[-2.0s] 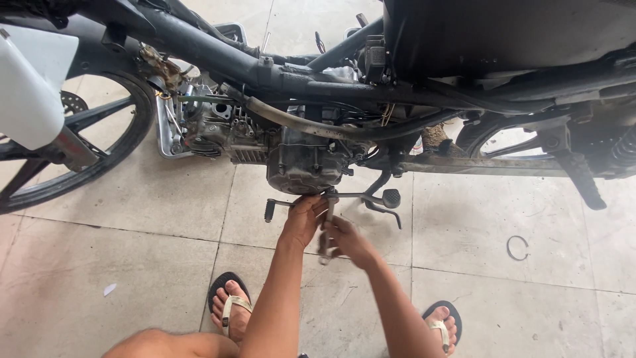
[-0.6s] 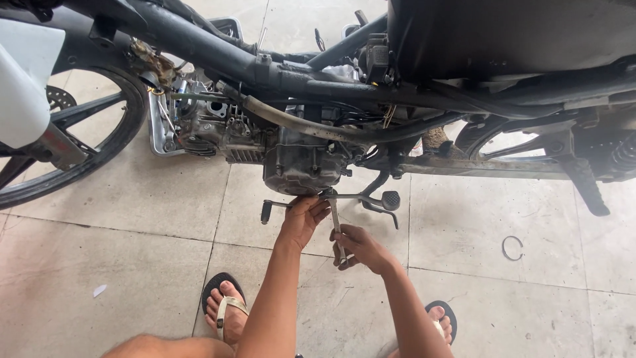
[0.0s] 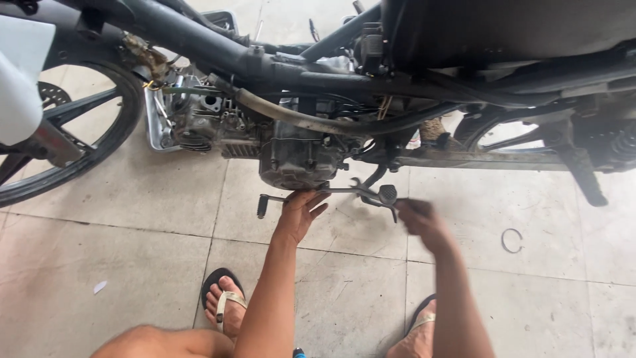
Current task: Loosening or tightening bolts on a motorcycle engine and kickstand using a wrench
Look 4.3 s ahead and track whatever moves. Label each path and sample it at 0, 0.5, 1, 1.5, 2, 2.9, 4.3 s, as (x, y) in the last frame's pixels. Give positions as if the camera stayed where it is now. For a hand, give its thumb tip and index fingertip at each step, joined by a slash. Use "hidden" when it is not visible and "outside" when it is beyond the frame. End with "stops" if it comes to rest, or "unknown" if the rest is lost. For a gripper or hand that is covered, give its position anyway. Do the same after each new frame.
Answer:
silver combination wrench: (383, 201) (348, 215) (328, 223) (344, 220) (333, 227) (344, 223) (314, 227)
right hand: (398, 201)/(393, 203) (358, 225)/(351, 218) (326, 236)/(320, 226) (347, 228)/(342, 235) (332, 235)/(328, 239) (344, 232)/(339, 232) (307, 235)/(306, 239)

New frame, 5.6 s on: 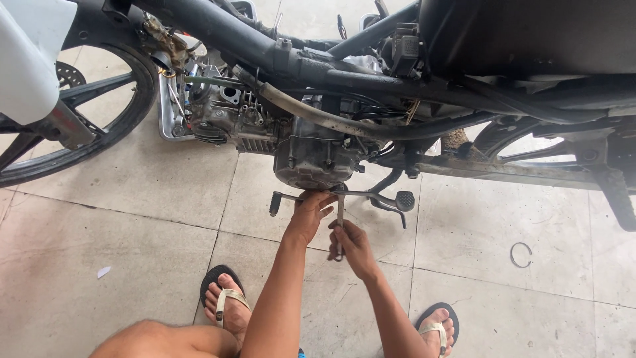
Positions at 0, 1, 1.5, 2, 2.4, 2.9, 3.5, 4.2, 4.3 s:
silver combination wrench: (340, 223) (373, 195) (362, 219) (373, 209) (366, 214) (322, 220) stops
right hand: (339, 225)/(332, 228) (400, 188)/(401, 186) (371, 232)/(363, 232) (386, 216)/(381, 213) (371, 223)/(367, 214) (311, 236)/(312, 228) (310, 226)/(312, 227) (313, 222)/(313, 220) (313, 223)/(313, 221)

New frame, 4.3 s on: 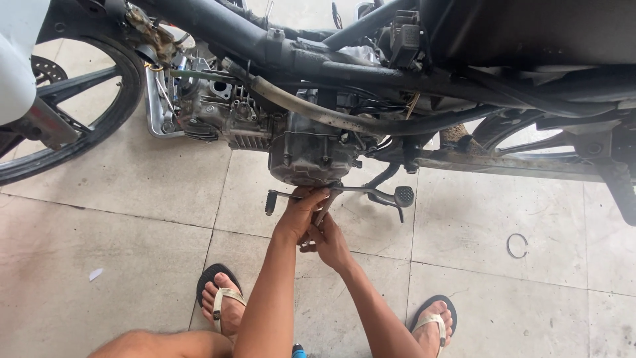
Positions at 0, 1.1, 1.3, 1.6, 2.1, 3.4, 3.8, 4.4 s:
silver combination wrench: (319, 216) (360, 211) (374, 214) (351, 216) (329, 217) (364, 210) (348, 215) (366, 217)
right hand: (309, 223)/(308, 221) (365, 220)/(362, 209) (380, 220)/(377, 223) (356, 223)/(352, 222) (327, 225)/(329, 216) (366, 217)/(366, 212) (352, 227)/(345, 221) (377, 216)/(374, 236)

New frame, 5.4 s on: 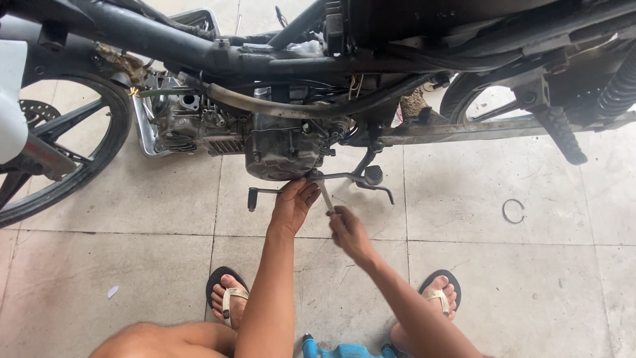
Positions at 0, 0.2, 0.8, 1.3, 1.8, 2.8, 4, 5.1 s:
silver combination wrench: (329, 206) (320, 209) (328, 203) (318, 211) (318, 208) (317, 205) (351, 197) (354, 199)
right hand: (335, 212)/(327, 213) (321, 217)/(316, 214) (333, 209)/(325, 207) (320, 219)/(312, 212) (321, 215)/(313, 209) (316, 208)/(308, 223) (355, 200)/(357, 206) (362, 212)/(365, 203)

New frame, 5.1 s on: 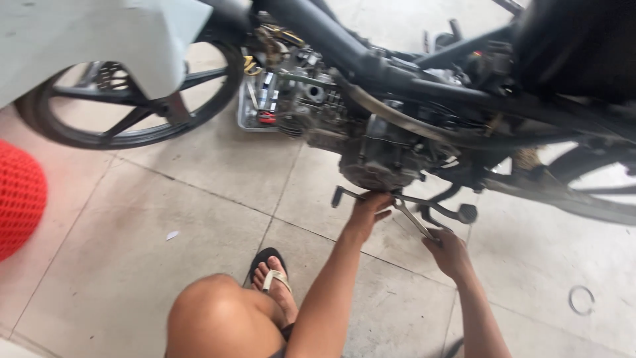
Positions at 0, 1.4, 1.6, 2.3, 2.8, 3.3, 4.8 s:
silver combination wrench: (418, 225) (383, 301) (393, 300) (417, 222) (432, 205) (429, 209) (429, 210)
right hand: (423, 241)/(427, 232) (389, 294)/(392, 296) (395, 295)/(401, 289) (418, 232)/(418, 222) (463, 209)/(463, 198) (473, 229)/(469, 220) (465, 235)/(455, 227)

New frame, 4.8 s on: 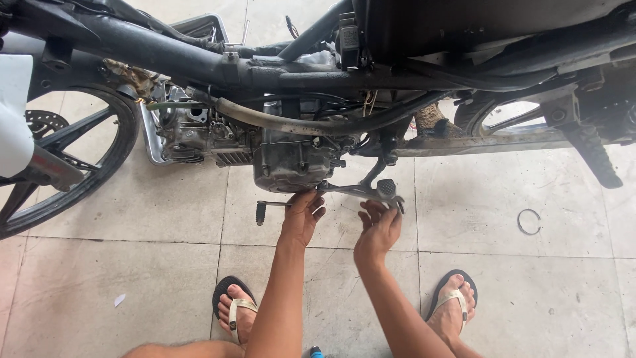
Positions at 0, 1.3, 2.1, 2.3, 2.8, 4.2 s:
silver combination wrench: (358, 194) (360, 197) (342, 177) (344, 210) (359, 227) (266, 230)
left hand: (316, 193)/(310, 191) (315, 192)/(310, 191) (317, 194)/(316, 194) (316, 194)/(314, 193) (312, 197)/(311, 193) (260, 211)/(245, 204)
right hand: (396, 208)/(387, 202) (395, 202)/(380, 209) (370, 162)/(364, 173) (350, 188)/(344, 200) (370, 209)/(363, 216) (378, 189)/(380, 188)

